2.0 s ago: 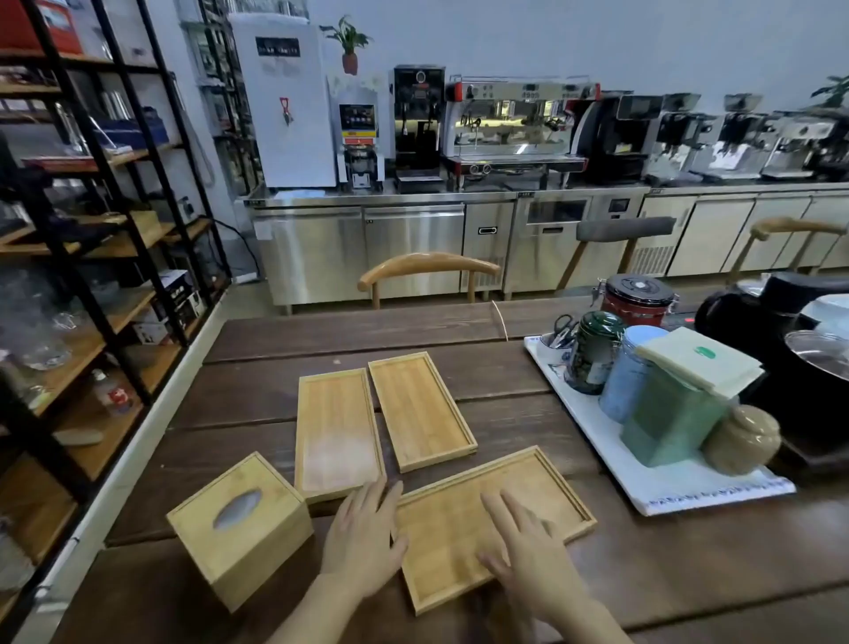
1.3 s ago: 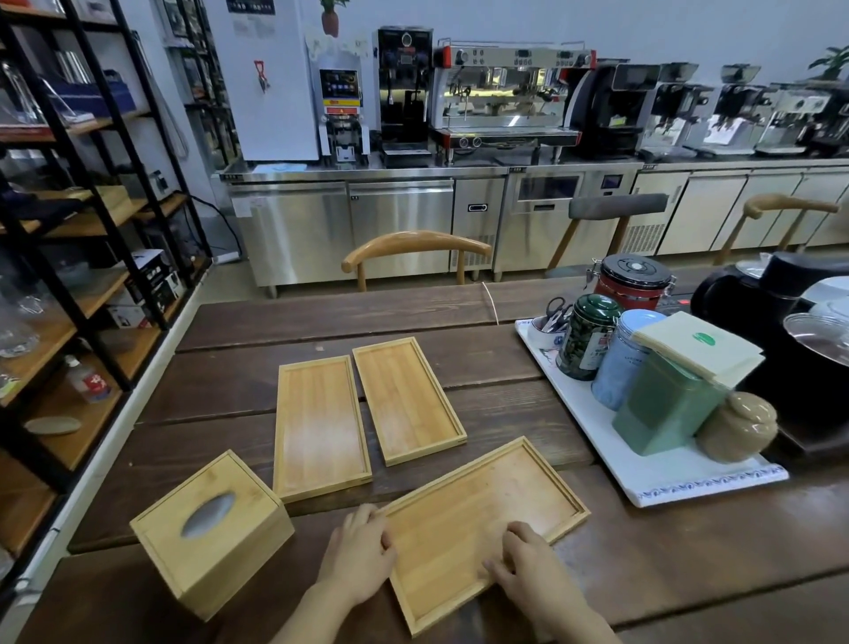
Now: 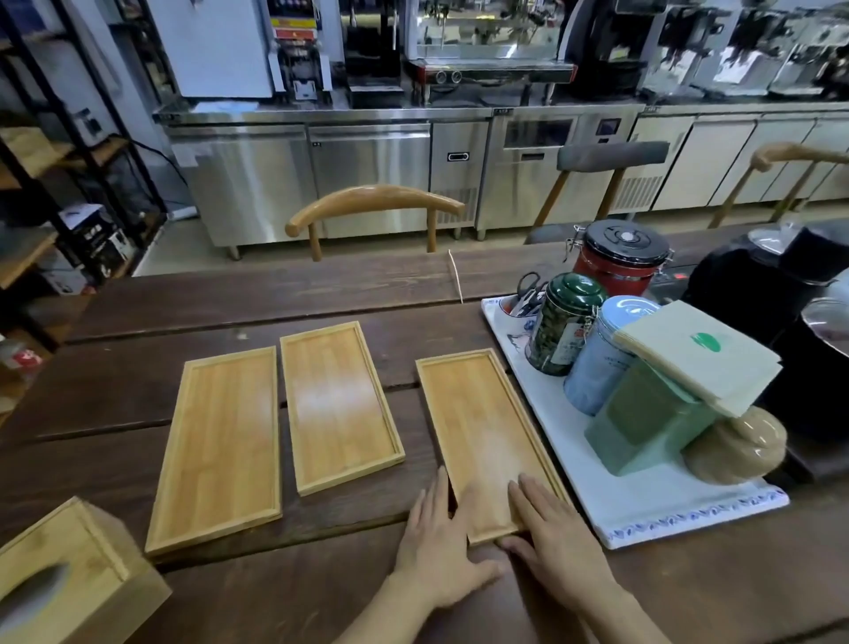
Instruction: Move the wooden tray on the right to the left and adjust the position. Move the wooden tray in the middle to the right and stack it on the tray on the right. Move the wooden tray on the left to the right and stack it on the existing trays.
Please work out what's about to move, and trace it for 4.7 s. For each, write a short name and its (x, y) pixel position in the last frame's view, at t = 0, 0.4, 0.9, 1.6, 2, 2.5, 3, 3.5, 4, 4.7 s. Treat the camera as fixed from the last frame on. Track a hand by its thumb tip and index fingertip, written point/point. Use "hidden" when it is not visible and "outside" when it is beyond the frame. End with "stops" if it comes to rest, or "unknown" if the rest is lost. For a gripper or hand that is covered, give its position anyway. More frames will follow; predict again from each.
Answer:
rectangular wooden tray: (488, 444) (491, 413) (501, 409) (501, 409) hidden hidden hidden hidden hidden hidden
rectangular wooden tray: (340, 404) (340, 404) (338, 397) (433, 380) (502, 410) (489, 411) (495, 410) (495, 410) (495, 410) hidden
rectangular wooden tray: (220, 442) (220, 442) (220, 442) (220, 442) (220, 442) (220, 442) (220, 442) (228, 437) (348, 394) (494, 405)
left hand: (504, 553)/(474, 476) (487, 498)/(472, 446) (349, 460)/(313, 442) (402, 426)/(391, 408) (472, 458)/(450, 426) (463, 460)/(441, 428) (270, 463)/(228, 448) (200, 493)/(173, 497) (307, 437)/(325, 453) (467, 439)/(439, 426)
right hand: (498, 518)/(515, 529) (500, 497)/(505, 458) (371, 438)/(395, 412) (490, 400)/(485, 423) (564, 432)/(565, 455) (546, 436)/(550, 460) (406, 417)/(413, 403) (248, 467)/(282, 443) (406, 403)/(407, 420) (554, 423)/(553, 441)

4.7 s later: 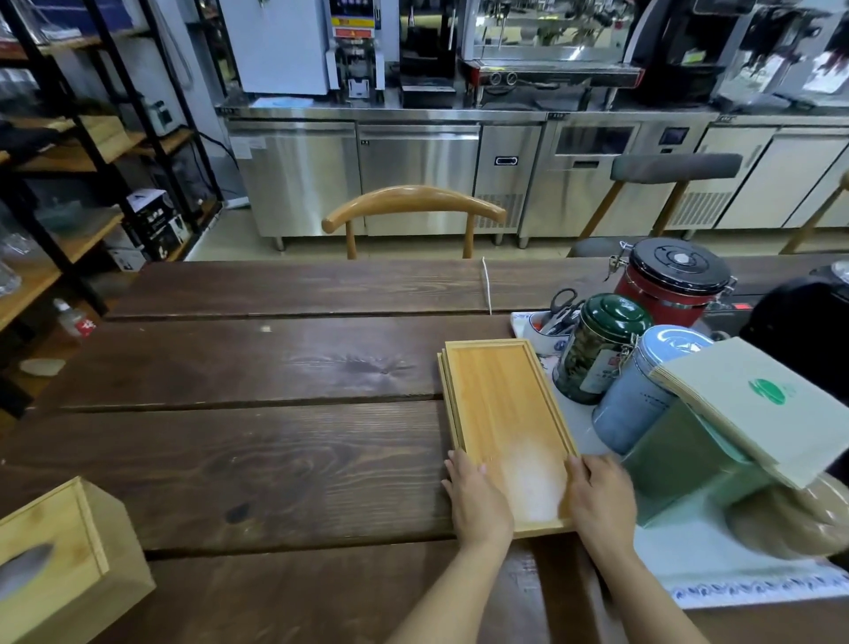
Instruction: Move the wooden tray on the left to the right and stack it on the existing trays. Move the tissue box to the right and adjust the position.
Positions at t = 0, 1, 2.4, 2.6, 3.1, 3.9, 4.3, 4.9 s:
rectangular wooden tray: (511, 430) (519, 432) (520, 432) (520, 432) (516, 431) (509, 409) stops
left hand: (476, 464)/(450, 445) (481, 408)/(459, 390) (483, 404)/(457, 385) (484, 405)/(457, 389) (492, 413)/(454, 394) (225, 480)/(212, 456) outside outside
right hand: (576, 458)/(573, 477) (546, 413)/(541, 385) (550, 419)/(540, 384) (552, 420)/(539, 388) (547, 420)/(536, 390) (352, 439)/(364, 411) (73, 556)/(103, 508) (37, 573)/(105, 541)

